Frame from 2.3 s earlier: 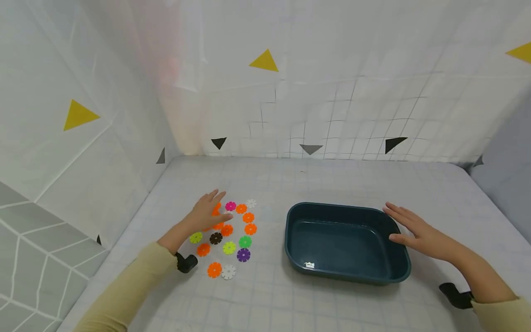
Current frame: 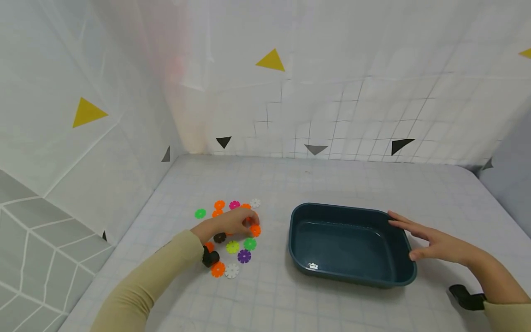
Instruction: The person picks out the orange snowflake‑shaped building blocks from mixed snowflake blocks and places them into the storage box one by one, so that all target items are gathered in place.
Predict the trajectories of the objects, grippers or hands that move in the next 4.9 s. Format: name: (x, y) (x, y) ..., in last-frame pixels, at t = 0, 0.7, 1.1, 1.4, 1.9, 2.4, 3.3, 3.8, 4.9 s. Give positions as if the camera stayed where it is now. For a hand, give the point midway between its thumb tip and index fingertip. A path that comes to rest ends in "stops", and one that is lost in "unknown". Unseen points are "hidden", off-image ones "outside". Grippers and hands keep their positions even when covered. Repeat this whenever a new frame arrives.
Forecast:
orange snowflake block: (256, 231) (256, 229) (262, 214) (268, 208) (290, 200) (313, 202) (354, 209) (365, 225) (374, 264)
left hand: (261, 232) (263, 230) (267, 217) (274, 211) (295, 204) (319, 205) (360, 212) (372, 229) (382, 267)

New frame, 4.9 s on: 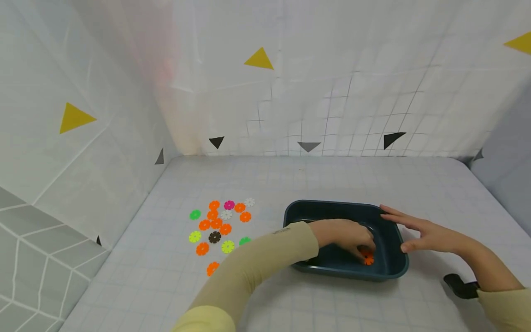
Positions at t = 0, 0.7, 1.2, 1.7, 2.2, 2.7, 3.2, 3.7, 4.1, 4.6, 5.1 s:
orange snowflake block: (246, 217) (246, 217) (246, 217) (246, 217) (246, 217) (246, 217) (246, 217) (243, 217) (243, 217) (240, 216) (246, 205)
left hand: (375, 261) (379, 260) (380, 258) (358, 212) (286, 181) (258, 198) (251, 216) (250, 218) (249, 218) (248, 216) (255, 204)

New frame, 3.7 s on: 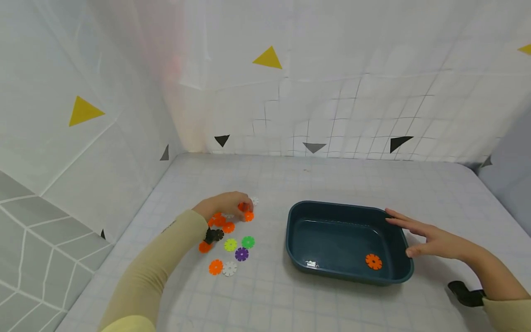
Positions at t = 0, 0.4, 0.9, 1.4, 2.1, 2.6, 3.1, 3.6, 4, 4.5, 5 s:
orange snowflake block: (248, 216) (248, 215) (245, 215) (251, 204) (293, 190) (324, 201) (349, 221) (354, 240) (353, 252) (352, 263) (352, 261)
left hand: (254, 217) (253, 217) (252, 215) (259, 203) (300, 190) (332, 201) (354, 222) (361, 240) (360, 251) (358, 262) (359, 260)

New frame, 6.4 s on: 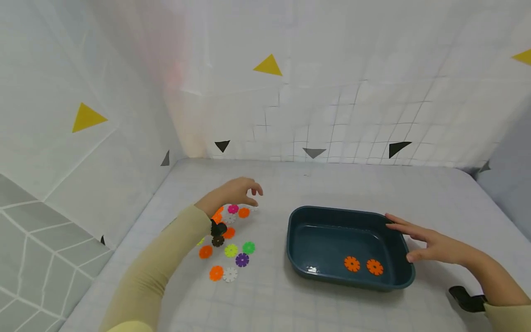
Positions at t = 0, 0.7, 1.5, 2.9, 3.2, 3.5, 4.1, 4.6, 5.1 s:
orange snowflake block: (244, 213) (245, 212) (245, 213) (261, 201) (268, 202) (276, 204) (302, 209) (325, 214) (342, 229)
left hand: (265, 202) (251, 214) (252, 214) (270, 202) (277, 203) (284, 205) (309, 210) (332, 216) (350, 231)

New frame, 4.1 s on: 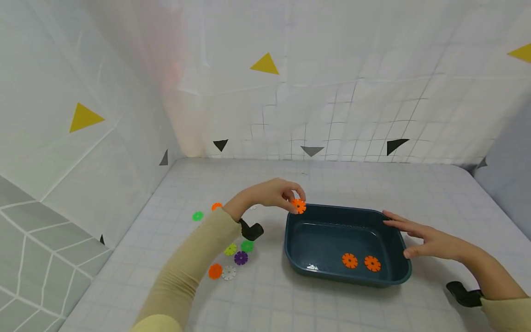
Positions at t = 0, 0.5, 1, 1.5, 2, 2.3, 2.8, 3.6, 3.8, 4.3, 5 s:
orange snowflake block: (299, 207) (322, 212) (339, 226) (336, 241) (331, 255) stops
left hand: (306, 208) (329, 214) (347, 228) (342, 243) (340, 257) (340, 258) (342, 259) (341, 260) (344, 258) (326, 217) (254, 199)

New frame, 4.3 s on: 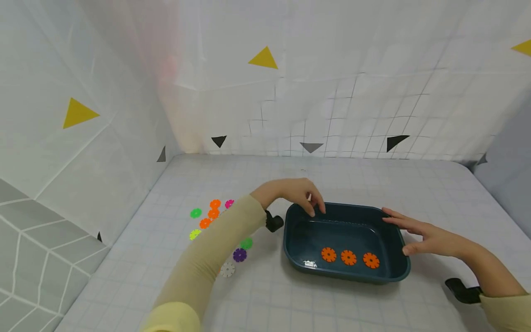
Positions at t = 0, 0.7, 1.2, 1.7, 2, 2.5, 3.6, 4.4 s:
orange snowflake block: (215, 204) (215, 204) (215, 204) (215, 204) (216, 206) (215, 205) (214, 197) (242, 187)
left hand: (325, 215) (252, 197) (224, 197) (221, 202) (221, 204) (220, 207) (222, 195) (249, 184)

